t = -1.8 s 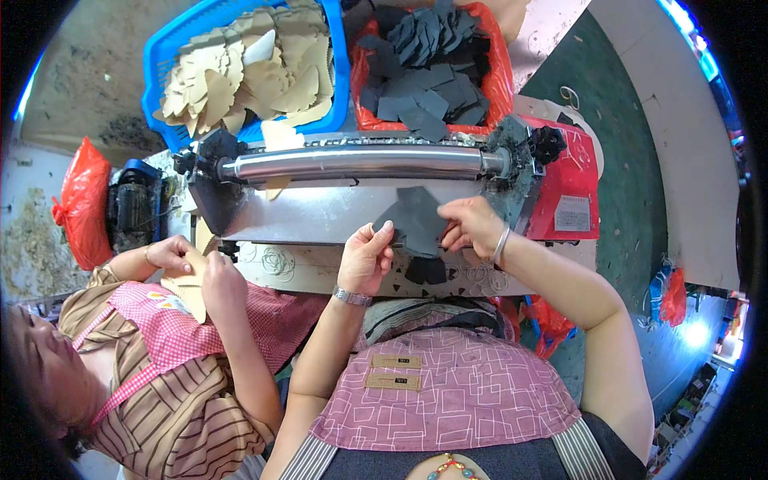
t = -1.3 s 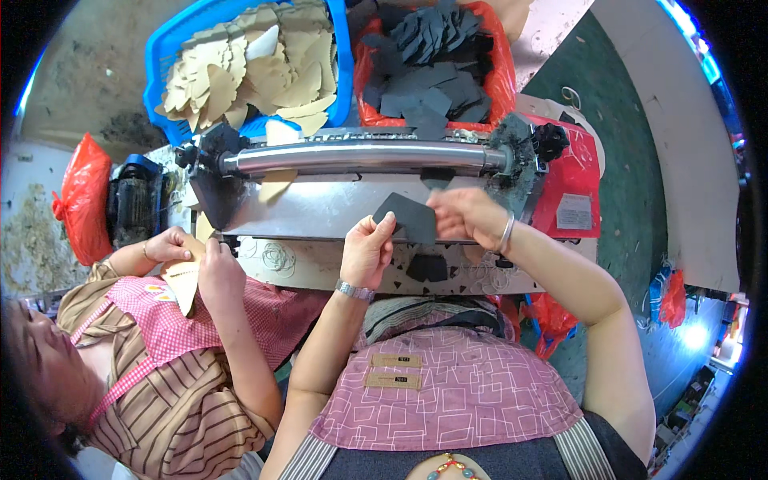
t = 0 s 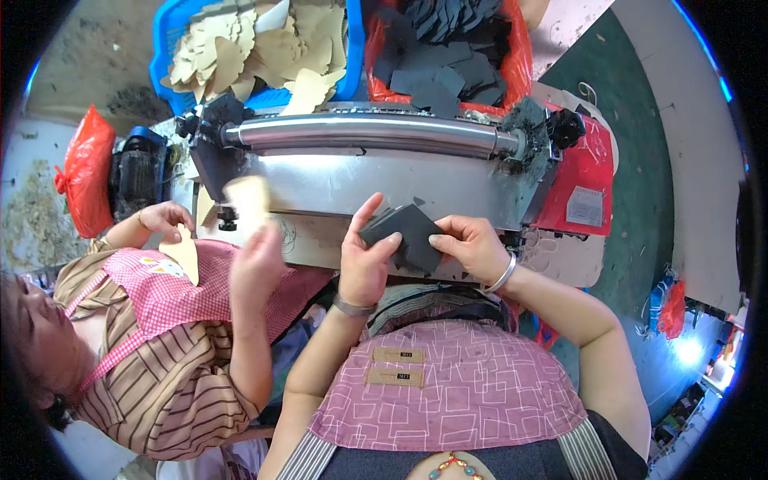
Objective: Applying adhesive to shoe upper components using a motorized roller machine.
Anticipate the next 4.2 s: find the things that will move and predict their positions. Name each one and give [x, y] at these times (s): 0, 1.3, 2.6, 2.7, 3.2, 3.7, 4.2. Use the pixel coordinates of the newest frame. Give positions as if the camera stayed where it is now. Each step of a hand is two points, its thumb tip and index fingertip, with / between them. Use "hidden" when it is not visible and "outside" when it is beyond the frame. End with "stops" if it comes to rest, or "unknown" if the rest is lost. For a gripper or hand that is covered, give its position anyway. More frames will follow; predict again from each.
thin stack of dark shoe pieces: [404, 235] [412, 220] [414, 217] [422, 212] [421, 216] [417, 223] [404, 210]
left hand: [399, 235]/[385, 198] [396, 198]/[392, 193] [399, 203]/[398, 195] [401, 205]/[399, 196] [398, 199]/[398, 196] [395, 204]/[394, 200] [391, 205]/[388, 197]
right hand: [431, 238]/[428, 235] [442, 201]/[445, 210] [462, 164]/[460, 173] [459, 159]/[456, 168] [447, 197]/[451, 194] [460, 169]/[456, 172] [453, 190]/[447, 200]

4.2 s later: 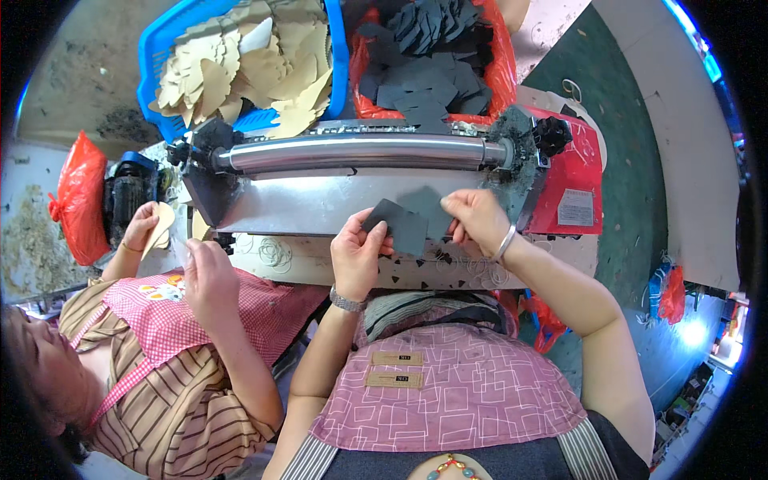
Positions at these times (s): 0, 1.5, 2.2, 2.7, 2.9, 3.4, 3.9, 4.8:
thin stack of dark shoe pieces: [397, 227] [425, 262] [408, 243] [416, 208] [445, 174] hidden hidden hidden
left hand: [384, 223]/[381, 215] [409, 259]/[406, 238] [394, 241]/[389, 220] [396, 220]/[377, 196] [432, 282]/[439, 267] [404, 155]/[394, 117] [380, 63]/[375, 53] [374, 44]/[355, 52]
right hand: [444, 203]/[439, 213] [435, 235]/[428, 241] [428, 228]/[422, 232] [434, 211]/[436, 223] [458, 185]/[452, 194] [469, 86]/[433, 83] [427, 13]/[439, 22] [503, 42]/[508, 39]

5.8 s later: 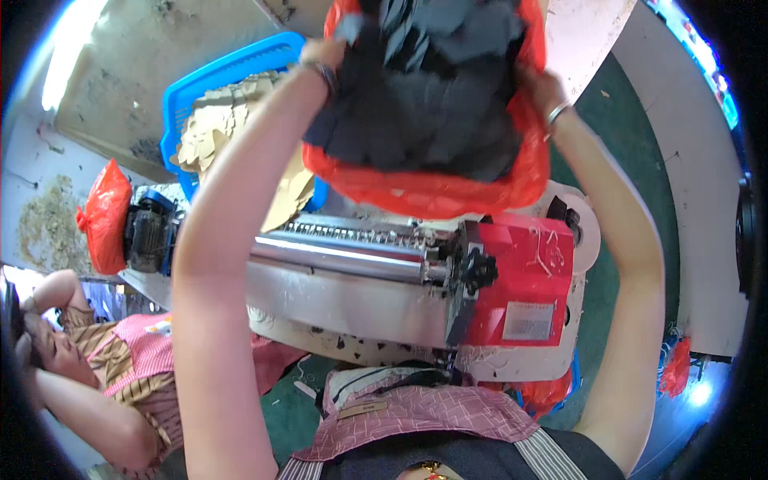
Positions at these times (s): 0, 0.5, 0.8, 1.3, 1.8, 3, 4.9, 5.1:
red bag-lined basket of dark pieces: [430, 96] [588, 234] [609, 450] outside [533, 463] [552, 108] [342, 246] [342, 246]
thick bundle of dark shoe pieces: hidden hidden hidden [564, 229] [564, 229] [207, 235] [333, 413] [327, 427]
white rubber band: hidden hidden hidden hidden hidden [184, 222] [338, 416] [326, 440]
right hand: [517, 71]/[517, 70] [740, 259]/[739, 246] unknown

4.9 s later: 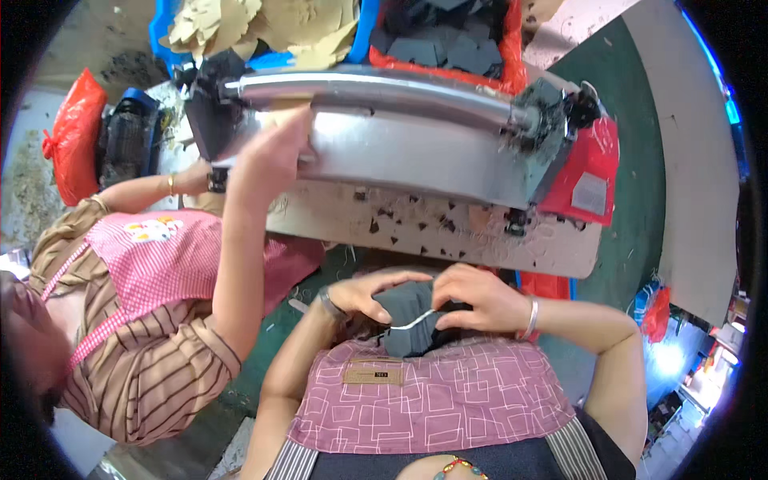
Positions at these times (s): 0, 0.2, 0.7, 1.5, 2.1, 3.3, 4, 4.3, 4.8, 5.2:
thick bundle of dark shoe pieces: [410, 317] [393, 340] [420, 268] [412, 242] [411, 232] [385, 195] [401, 190] [400, 188] [414, 229] [403, 211]
white rubber band: [414, 320] [400, 359] [455, 346] hidden hidden hidden hidden hidden hidden hidden
left hand: [392, 318]/[433, 273] [377, 363]/[417, 308] [386, 252]/[412, 249] [402, 243]/[376, 217] [404, 227]/[402, 180] [378, 180]/[365, 164] [395, 171]/[389, 154] [392, 170]/[380, 154] [414, 230]/[417, 215] [395, 192]/[383, 175]
right hand: [447, 327]/[445, 302] [426, 375]/[435, 360] [458, 345]/[456, 341] [423, 250]/[428, 228] [431, 250]/[426, 229] [463, 170]/[461, 185] [442, 187]/[442, 191] [473, 136]/[470, 143] [447, 219]/[441, 195] [452, 190]/[454, 205]

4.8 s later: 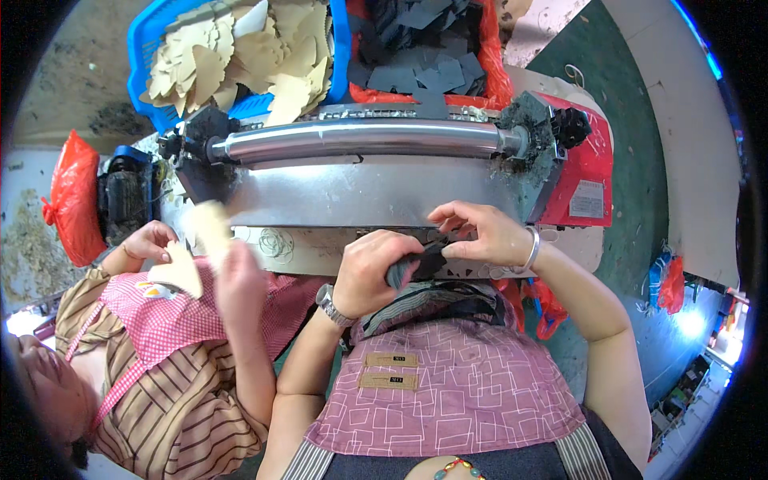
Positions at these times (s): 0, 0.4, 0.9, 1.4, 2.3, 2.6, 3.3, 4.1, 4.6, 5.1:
thick bundle of dark shoe pieces: [415, 262] [404, 243] [398, 228] [399, 222] [405, 231] [404, 249] [406, 245] [416, 250] [400, 244] [380, 241]
left hand: [416, 261]/[416, 248] [394, 226]/[380, 210] [388, 209]/[371, 198] [391, 207]/[376, 195] [394, 216]/[381, 204] [400, 226]/[388, 215] [393, 235]/[393, 207] [398, 236]/[391, 202] [383, 235]/[393, 216] [375, 223]/[364, 203]
right hand: [445, 245]/[437, 222] [447, 215]/[452, 228] [461, 175]/[460, 183] [442, 200]/[441, 206] [454, 184]/[451, 193] [448, 214]/[449, 214] [447, 213]/[436, 217] [454, 198]/[450, 190] [450, 181]/[436, 177] [438, 207]/[438, 215]

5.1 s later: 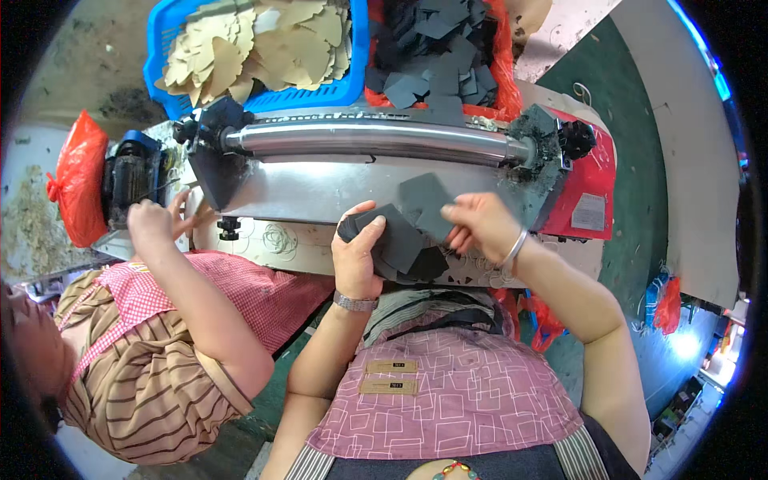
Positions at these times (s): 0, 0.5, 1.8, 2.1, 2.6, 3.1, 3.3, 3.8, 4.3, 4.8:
thick bundle of dark shoe pieces: [385, 239] [399, 239] [408, 231] [402, 235] [401, 238] [402, 225] [392, 229] [396, 229] [386, 237] [381, 239]
left hand: [382, 220]/[372, 201] [400, 222]/[394, 204] [403, 215]/[397, 202] [400, 215]/[400, 202] [400, 216]/[397, 201] [393, 209]/[389, 200] [391, 209]/[394, 200] [396, 212]/[394, 207] [382, 209]/[388, 211] [377, 217]/[382, 220]
right hand: [445, 209]/[444, 218] [470, 175]/[463, 183] [442, 200]/[439, 214] [450, 192]/[447, 205] [448, 188]/[445, 204] [430, 205]/[427, 206] [456, 168]/[452, 174] [439, 209]/[435, 211] [448, 201]/[448, 214] [454, 209]/[451, 214]

